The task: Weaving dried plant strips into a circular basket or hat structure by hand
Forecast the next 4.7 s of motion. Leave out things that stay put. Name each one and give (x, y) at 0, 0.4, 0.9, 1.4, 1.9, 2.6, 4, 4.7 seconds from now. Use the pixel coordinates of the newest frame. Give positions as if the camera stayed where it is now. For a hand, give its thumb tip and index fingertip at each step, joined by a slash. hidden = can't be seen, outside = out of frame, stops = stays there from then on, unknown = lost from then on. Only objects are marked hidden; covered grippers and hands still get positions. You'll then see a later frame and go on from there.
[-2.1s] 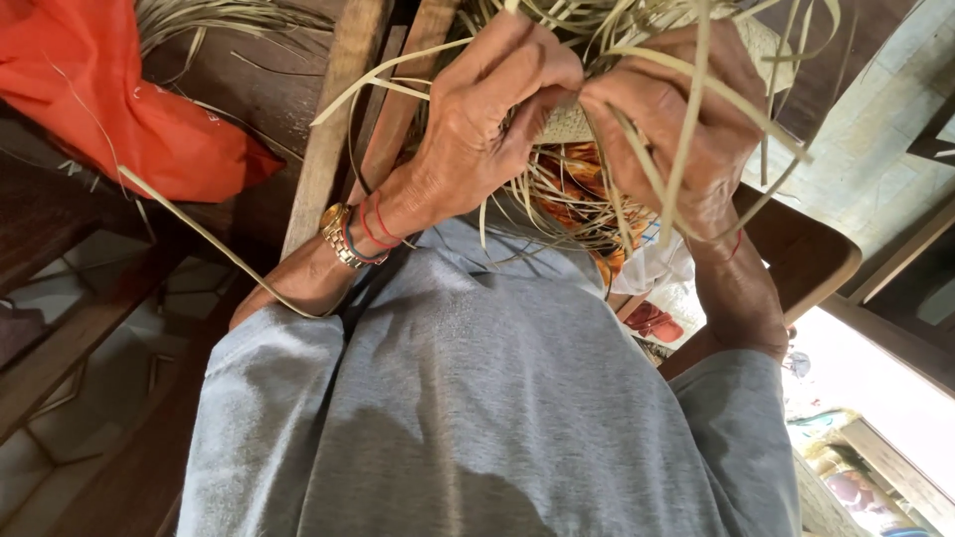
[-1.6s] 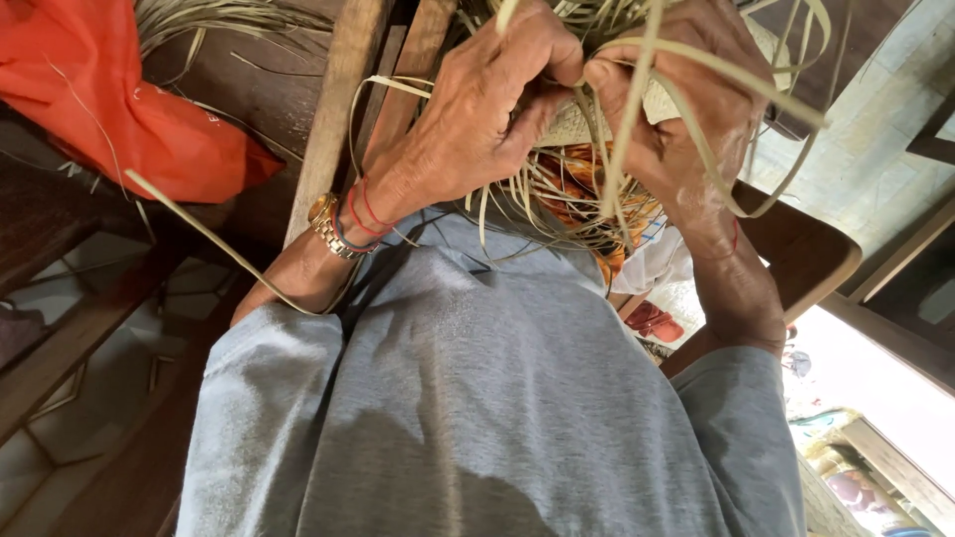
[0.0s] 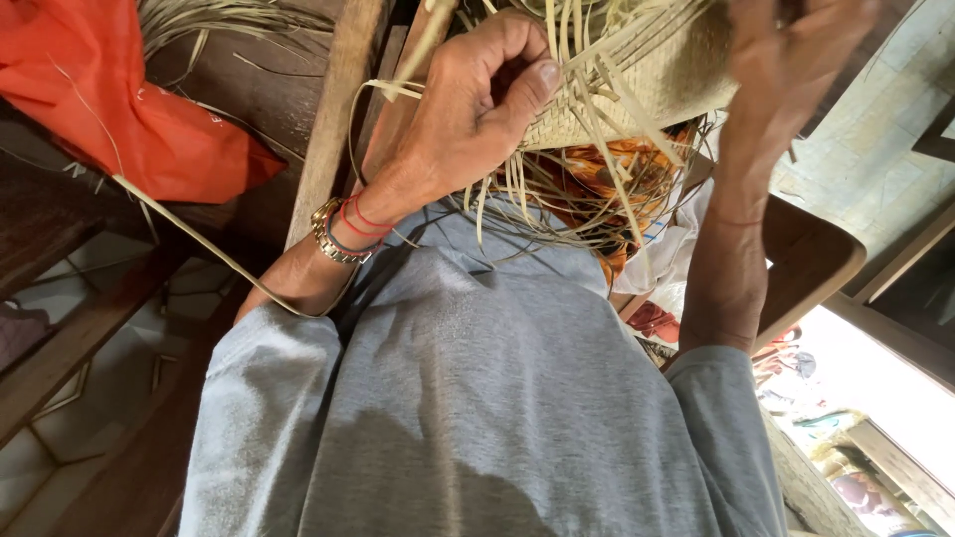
left hand: (554, 64)/(533, 88) (554, 64)/(541, 85) (545, 63)/(548, 55) (547, 72)/(557, 76) (568, 63)/(560, 81) (590, 87)/(589, 77) (578, 88)/(584, 100) (556, 88)/(570, 86)
right hand: outside outside/(825, 34) (596, 32)/(600, 32) (576, 77)/(594, 77) (599, 90)/(612, 84) (609, 109)/(623, 112) (602, 150)/(621, 149) (591, 69)/(608, 72)

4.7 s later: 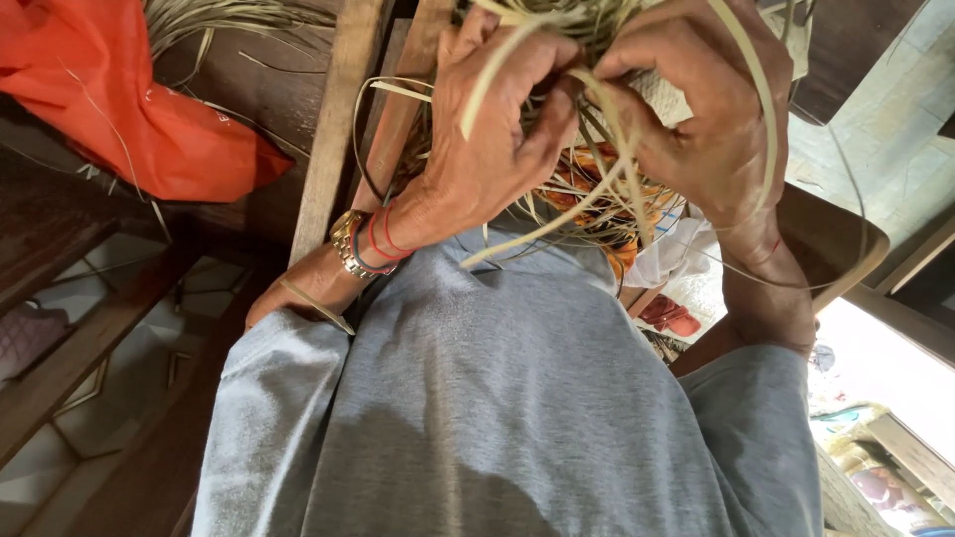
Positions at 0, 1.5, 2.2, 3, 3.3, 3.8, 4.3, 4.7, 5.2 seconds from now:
partly woven straw basket: (619, 67) (632, 68) (635, 69) (630, 67) (633, 68) (634, 75) (617, 57) (601, 58) (601, 96)
left hand: (552, 84)/(566, 81) (570, 115)/(593, 104) (569, 102)/(599, 94) (579, 120)/(591, 106) (565, 124)/(598, 101) (586, 146)/(611, 117) (578, 110)/(588, 108) (545, 99)/(540, 112) (549, 122)/(556, 128)
right hand: (588, 63)/(605, 65) (646, 94)/(651, 103) (618, 99)/(625, 91) (635, 100)/(639, 104) (592, 116)/(630, 100) (606, 121)/(625, 104) (610, 45)/(581, 45) (611, 53)/(607, 55) (597, 103)/(602, 79)

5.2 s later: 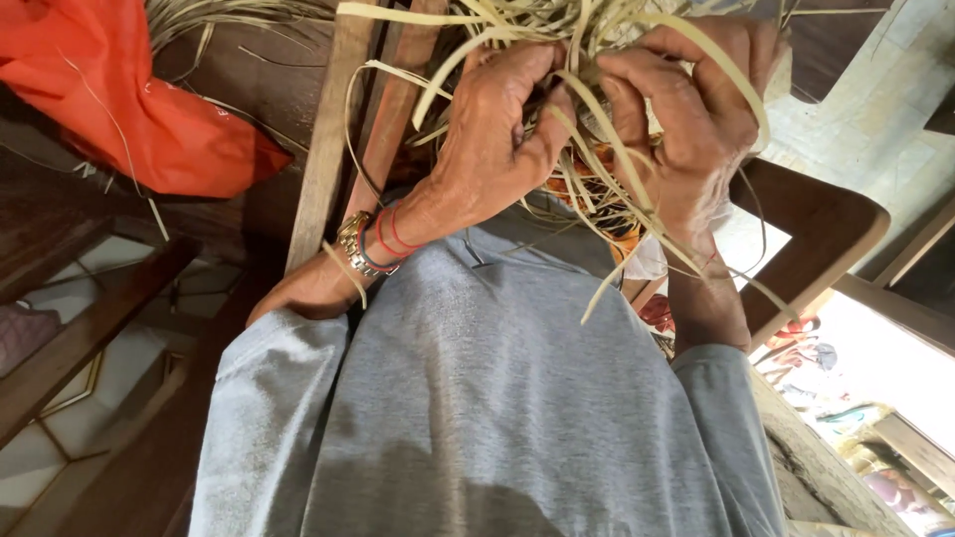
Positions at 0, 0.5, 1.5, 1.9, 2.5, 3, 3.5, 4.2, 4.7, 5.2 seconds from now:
partly woven straw basket: (604, 67) (610, 67) (641, 55) (645, 56) (624, 54) (612, 57) (609, 57) (608, 54) (629, 64) (627, 59)
left hand: (553, 99)/(560, 104) (573, 92)/(599, 104) (597, 81)/(604, 70) (603, 69)/(602, 48) (594, 58)/(593, 31) (584, 46)/(554, 39) (573, 56)/(544, 54) (575, 43)/(555, 56) (561, 47)/(549, 72) (609, 65)/(579, 50)
right hand: (602, 70)/(605, 50) (591, 96)/(614, 90) (648, 149)/(627, 137) (691, 237)/(657, 264) (616, 35)/(599, 13) (602, 32)/(587, 5) (604, 36)/(575, 9) (615, 60)/(615, 46) (631, 206)/(651, 188) (864, 173)/(859, 196)

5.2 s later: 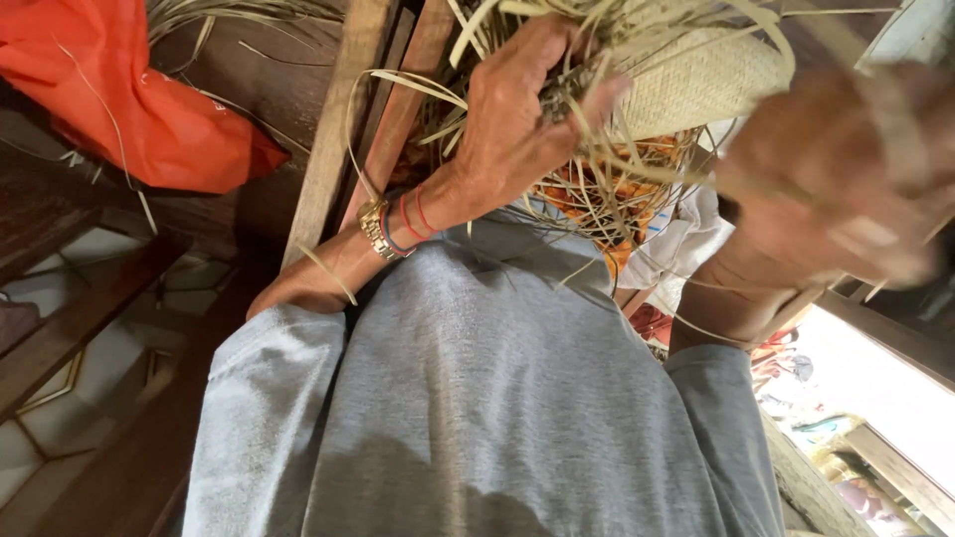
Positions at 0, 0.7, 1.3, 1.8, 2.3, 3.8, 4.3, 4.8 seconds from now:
partly woven straw basket: (634, 72) (650, 51) outside outside outside outside outside outside
left hand: (616, 77)/(587, 60) (549, 31)/(576, 19) outside (547, 10)/outside (548, 31)/(559, 25) (588, 4)/(574, 14) (574, 3)/(559, 43) outside/(563, 17)
right hand: (864, 194)/(856, 216) (792, 179)/(812, 205) (608, 25)/outside (587, 52)/(601, 3) (571, 49)/outside (624, 40)/(625, 29) outside (701, 73)/(672, 89)

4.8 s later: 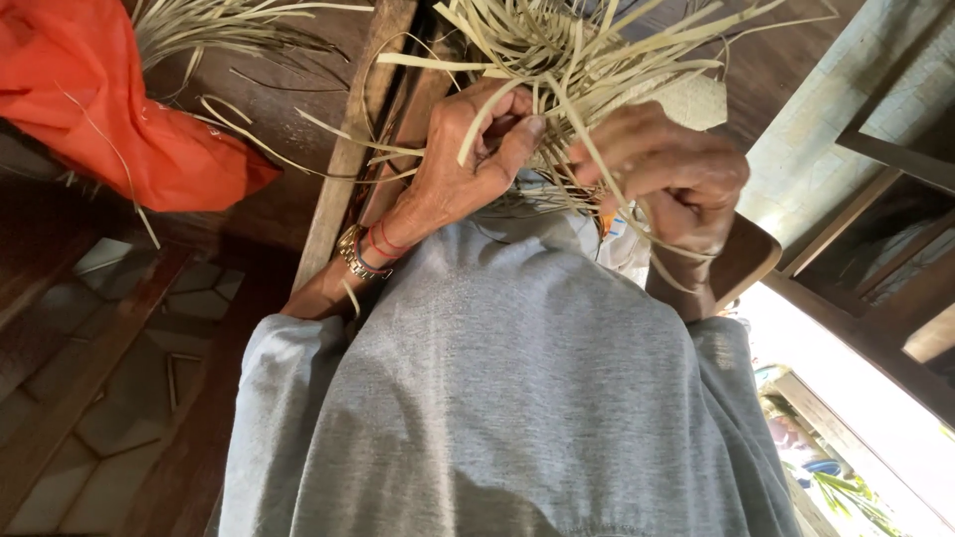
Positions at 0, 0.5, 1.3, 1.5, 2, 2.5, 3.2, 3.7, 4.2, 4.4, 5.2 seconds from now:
left hand: (534, 117)/(528, 129) (531, 121)/(524, 124) (534, 120)/(530, 125) (540, 118)/(534, 122) (540, 124)/(540, 119) (557, 134)/(560, 126) (531, 137)/(547, 139) (543, 124)/(545, 118) (539, 125)/(544, 114) (532, 127)/(545, 113) (551, 102)/(542, 113)
right hand: (630, 184)/(606, 203) (574, 149)/(573, 143) (575, 132)/(578, 129) (586, 155)/(585, 142) (571, 136)/(590, 127) (578, 161)/(580, 161) (717, 102)/(664, 128) (578, 114)/(575, 96) (557, 100)/(569, 93) (564, 118)/(574, 100) (585, 132)/(596, 132)

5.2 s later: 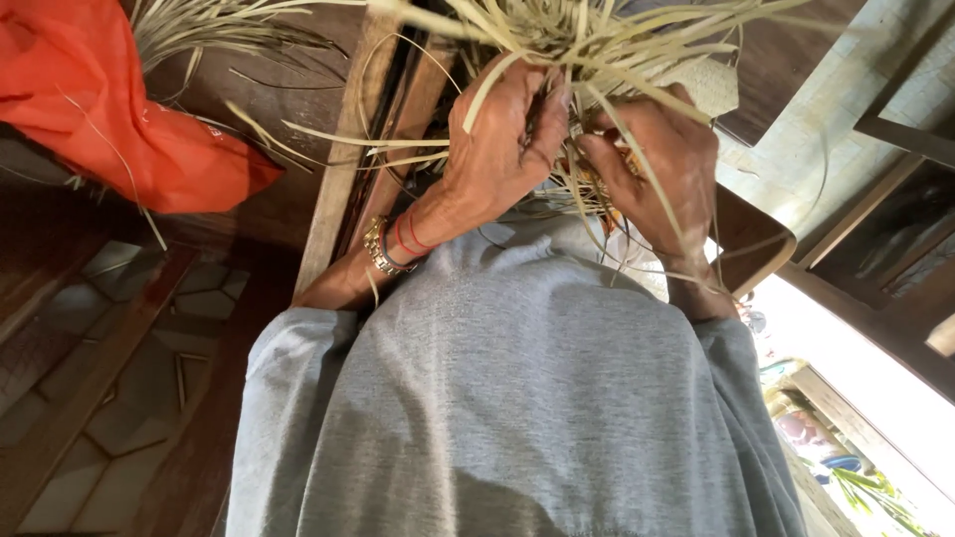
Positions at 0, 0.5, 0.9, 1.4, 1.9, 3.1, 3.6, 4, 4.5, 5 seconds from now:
partly woven straw basket: (597, 87) (597, 91) (598, 91) (605, 96) (604, 93) (591, 87) (594, 89) (595, 89) (592, 86) (586, 105)
left hand: (553, 93)/(544, 105) (559, 116)/(555, 125) (545, 131)/(545, 144) (573, 127)/(567, 144) (572, 138)/(587, 133) (548, 117)/(560, 102) (558, 100)/(564, 103) (576, 77)/(537, 115) (549, 91)/(546, 109) (539, 103)/(515, 135)
right hand: (589, 123)/(601, 123) (605, 115)/(597, 127) (617, 115)/(620, 110) (610, 139)/(602, 148) (635, 140)/(622, 141) (603, 80)/(606, 73) (580, 96)/(594, 90) (584, 97)/(598, 91) (577, 63)/(590, 51) (591, 93)/(604, 94)

